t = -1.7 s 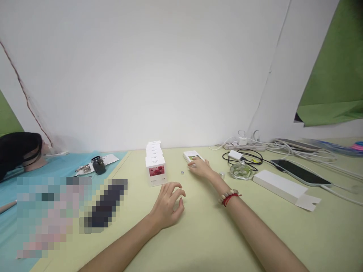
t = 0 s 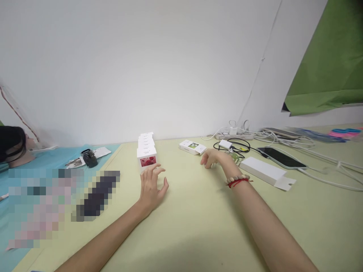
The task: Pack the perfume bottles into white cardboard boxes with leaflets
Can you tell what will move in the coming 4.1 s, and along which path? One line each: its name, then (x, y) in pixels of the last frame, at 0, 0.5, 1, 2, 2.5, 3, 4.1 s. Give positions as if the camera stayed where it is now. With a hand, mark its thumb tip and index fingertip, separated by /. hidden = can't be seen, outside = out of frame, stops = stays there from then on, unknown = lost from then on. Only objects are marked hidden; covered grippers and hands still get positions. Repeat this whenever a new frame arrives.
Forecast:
white box with red picture: (148, 162) (148, 162) (150, 163) (153, 165) (158, 170) (162, 172) (160, 169)
left hand: (163, 179)/(164, 171) (148, 167)/(136, 159) (151, 168)/(141, 162) (162, 175)/(148, 161) (167, 182)/(152, 162) (168, 184)/(155, 161) (167, 181)/(151, 160)
right hand: (209, 168)/(203, 165) (185, 165)/(181, 155) (173, 165)/(177, 159) (161, 158)/(154, 148) (161, 171)/(159, 165) (167, 176)/(160, 163) (165, 160)/(161, 163)

